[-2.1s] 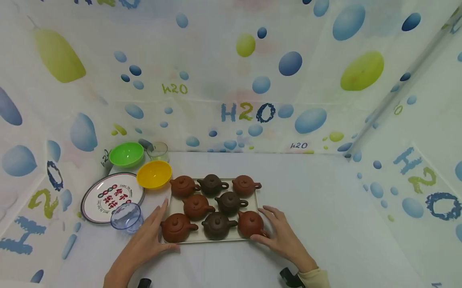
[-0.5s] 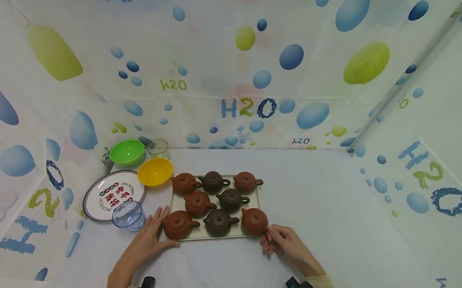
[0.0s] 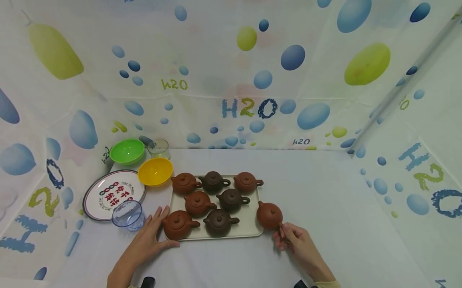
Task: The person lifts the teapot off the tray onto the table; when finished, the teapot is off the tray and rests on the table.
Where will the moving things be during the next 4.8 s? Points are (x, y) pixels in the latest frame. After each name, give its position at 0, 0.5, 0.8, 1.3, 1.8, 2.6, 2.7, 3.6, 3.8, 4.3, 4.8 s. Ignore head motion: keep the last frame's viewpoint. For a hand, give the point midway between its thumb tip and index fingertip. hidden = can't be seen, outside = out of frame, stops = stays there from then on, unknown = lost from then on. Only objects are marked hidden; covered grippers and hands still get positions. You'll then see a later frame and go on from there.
round reddish-brown clay teapot: (269, 216) (278, 196) (276, 181) (273, 162) (269, 152) stops
small reddish-brown clay teapot: (245, 182) (245, 182) (245, 182) (245, 182) (245, 182) (245, 182) (245, 182) (245, 183) (245, 183) (246, 182) (260, 182)
right hand: (276, 231) (279, 208) (276, 191) (271, 170) (266, 159) (265, 159) (266, 160) (250, 183) (249, 188) (252, 187) (265, 189)

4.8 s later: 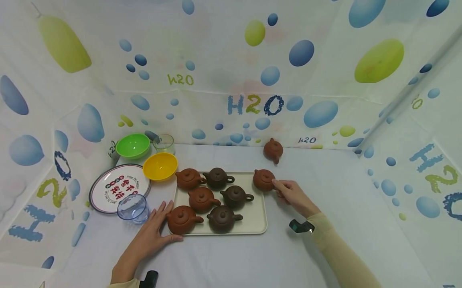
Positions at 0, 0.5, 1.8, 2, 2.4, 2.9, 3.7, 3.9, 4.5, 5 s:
small reddish-brown clay teapot: (264, 180) (284, 181) (293, 149) stops
right hand: (269, 187) (287, 189) (290, 154) (290, 155) (288, 156) (293, 155) (283, 166) (275, 169) (245, 194) (239, 203)

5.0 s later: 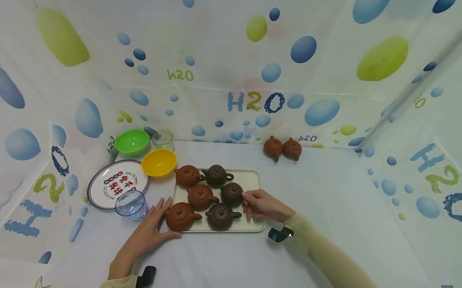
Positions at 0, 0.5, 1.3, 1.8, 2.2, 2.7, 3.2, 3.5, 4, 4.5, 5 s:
dark brown clay teapot: (232, 194) (243, 191) (278, 186) (303, 182) (315, 172) (317, 152) (311, 149) stops
right hand: (238, 201) (248, 200) (282, 198) (305, 192) (315, 181) (317, 159) (309, 155) (313, 155) (315, 162) (293, 167) (261, 182)

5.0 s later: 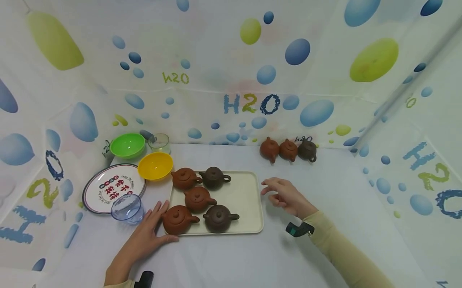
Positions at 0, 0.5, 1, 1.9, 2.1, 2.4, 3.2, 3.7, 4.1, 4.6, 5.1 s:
wide dark brown clay teapot: (217, 218) (217, 218) (218, 219) (240, 215) (251, 209) (266, 200) (294, 192) (317, 183) (330, 165) (325, 151) (325, 151)
right hand: (258, 183) (232, 212) (226, 219) (249, 220) (259, 217) (270, 211) (293, 201) (317, 190) (329, 172) (325, 157) (325, 159)

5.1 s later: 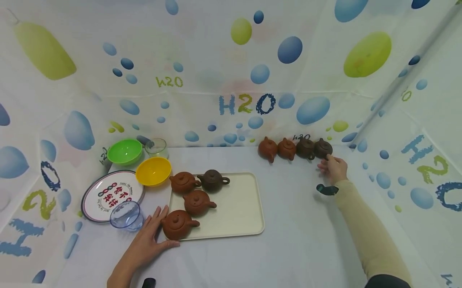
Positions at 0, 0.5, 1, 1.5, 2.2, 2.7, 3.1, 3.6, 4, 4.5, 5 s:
small dark brown clay teapot: (212, 181) (212, 181) (212, 181) (212, 181) (212, 180) (212, 182) (213, 183) (227, 187) (244, 191) (280, 187) (320, 177)
right hand: (324, 156) (315, 157) (284, 160) (249, 176) (221, 179) (213, 191) (214, 192) (229, 197) (246, 201) (281, 197) (318, 186)

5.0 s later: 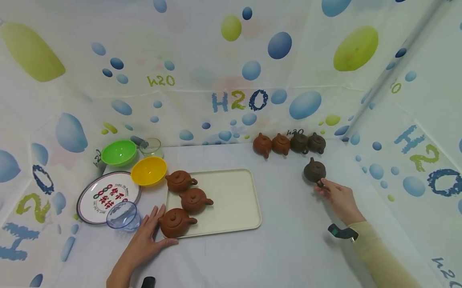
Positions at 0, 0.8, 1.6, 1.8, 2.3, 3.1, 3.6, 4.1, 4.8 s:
small dark brown clay teapot: (315, 171) (315, 157) stops
right hand: (313, 179) (316, 164) (325, 164) (320, 163) (290, 166) (253, 175) (219, 195) (199, 205) (206, 209)

